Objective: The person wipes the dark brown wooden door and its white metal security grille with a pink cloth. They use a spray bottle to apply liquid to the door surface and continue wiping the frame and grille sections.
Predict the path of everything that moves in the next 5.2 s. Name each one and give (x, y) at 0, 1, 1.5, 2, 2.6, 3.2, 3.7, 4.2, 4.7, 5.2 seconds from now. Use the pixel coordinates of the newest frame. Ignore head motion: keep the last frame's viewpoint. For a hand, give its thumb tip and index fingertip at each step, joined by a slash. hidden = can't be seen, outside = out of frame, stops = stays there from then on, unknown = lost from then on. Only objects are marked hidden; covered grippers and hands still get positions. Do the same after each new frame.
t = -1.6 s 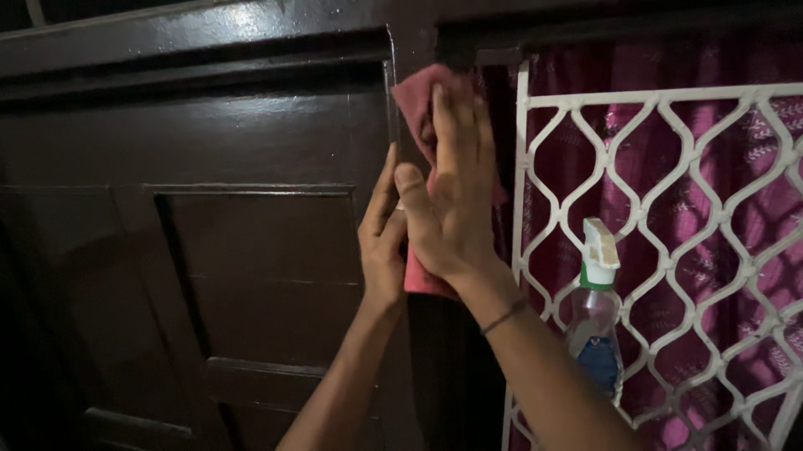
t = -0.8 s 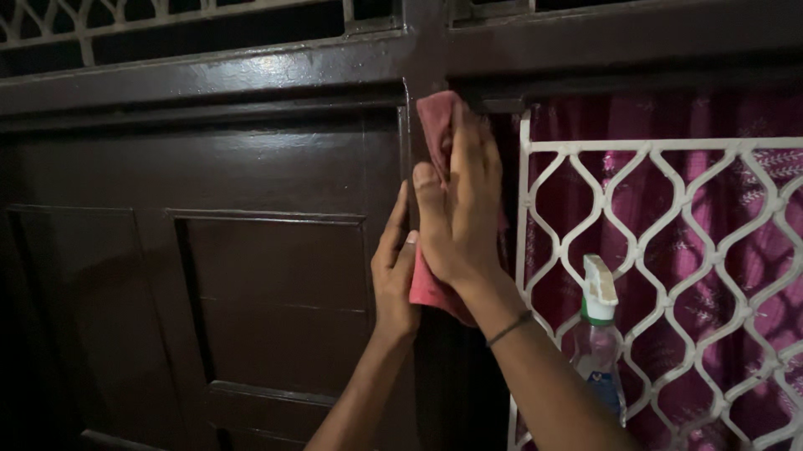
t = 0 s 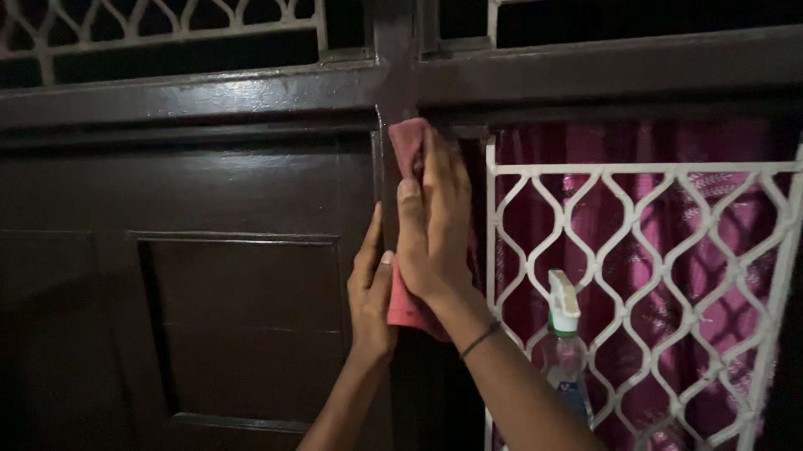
pink cloth: (412, 169) (688, 218) (498, 211) (584, 213) (766, 217) (642, 193) (750, 219) (700, 311) (726, 223) (729, 279)
left hand: (388, 254)/(381, 206) (409, 215)/(388, 156) (399, 218)/(381, 161) (407, 218)/(391, 164) (440, 225)/(419, 162) (444, 226)/(425, 164) (441, 224)/(422, 165) (441, 222)/(423, 166) (437, 237)/(432, 184) (525, 237)/(521, 185)
right hand: (407, 191)/(429, 137) (688, 153)/(683, 108) (466, 140)/(451, 119) (577, 145)/(558, 125) outside (644, 154)/(629, 116) outside (734, 289)/(764, 248) (743, 197)/(769, 154) (702, 265)/(759, 223)

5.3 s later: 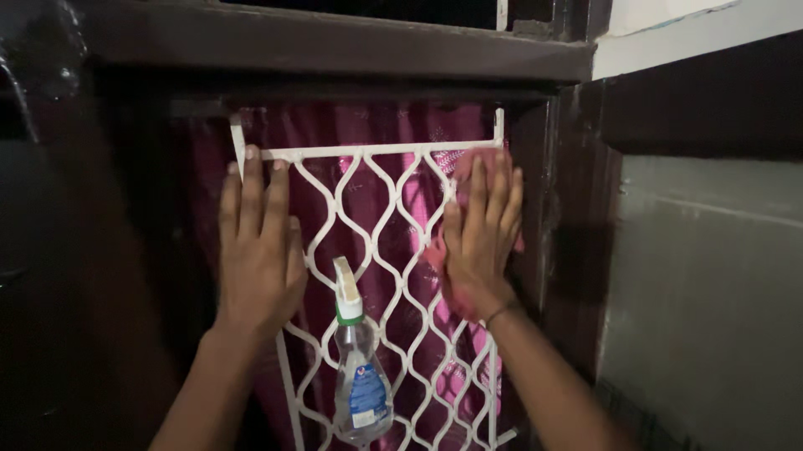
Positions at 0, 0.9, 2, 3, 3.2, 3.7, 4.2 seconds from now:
pink cloth: (469, 213) (459, 203) (448, 190) (443, 167) (392, 173) (437, 161) (393, 168)
left hand: (289, 219)/(277, 163) (282, 234)/(287, 176) stops
right hand: (452, 201)/(481, 161) (442, 197)/(466, 152) (446, 158)/(460, 130) (434, 159)/(450, 138) (379, 186)/(377, 159) (435, 169)/(436, 139) (377, 173)/(373, 146)

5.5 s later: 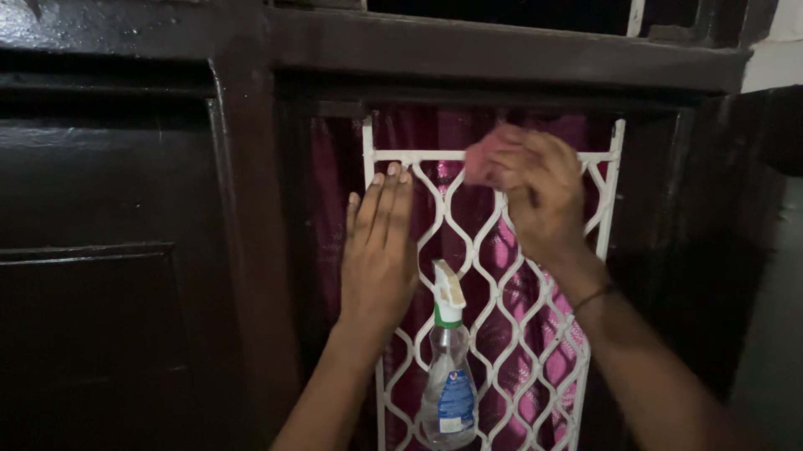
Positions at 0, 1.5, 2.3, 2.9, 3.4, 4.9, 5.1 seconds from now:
pink cloth: (499, 160) (537, 177) (389, 163) (390, 165) (314, 304) (247, 314) (261, 396)
left hand: (393, 233)/(403, 178) (363, 292)/(372, 227) (286, 286)/(210, 202) (275, 289)/(194, 211) (226, 302)/(199, 241) (103, 353)/(209, 285) (85, 358)/(206, 294)
right hand: (502, 170)/(495, 163) (537, 170)/(537, 149) (358, 131)/(377, 128) (358, 124)/(377, 129) (303, 331)/(321, 284) (187, 388)/(229, 296) outside/(243, 375)

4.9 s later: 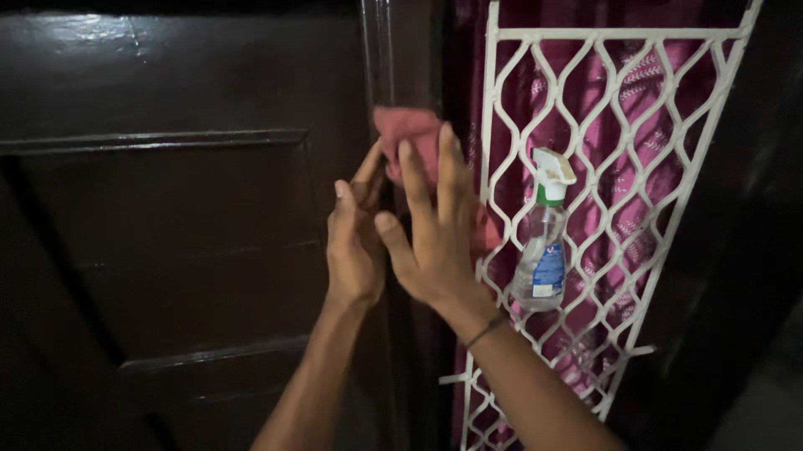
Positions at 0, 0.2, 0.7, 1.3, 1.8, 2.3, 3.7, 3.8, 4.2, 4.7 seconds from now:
pink cloth: (424, 163) (427, 233) (416, 134) (419, 273) (432, 235) (445, 275) (442, 342) (441, 345) (436, 270) (438, 345)
left hand: (336, 181)/(383, 144) (321, 186)/(379, 152) (284, 197)/(370, 162) (306, 230)/(376, 198) (315, 237)/(377, 209) (328, 276)/(381, 247) (337, 295)/(379, 270) (335, 297)/(379, 271) (331, 302)/(379, 274) (336, 310)/(381, 282)
right hand: (381, 219)/(409, 149) (385, 274)/(412, 217) (391, 169)/(406, 109) (398, 291)/(417, 242) (416, 262)/(425, 214) (428, 302)/(438, 245) (422, 370)/(434, 318) (424, 376)/(436, 322) (420, 308)/(434, 250) (419, 374)/(436, 321)

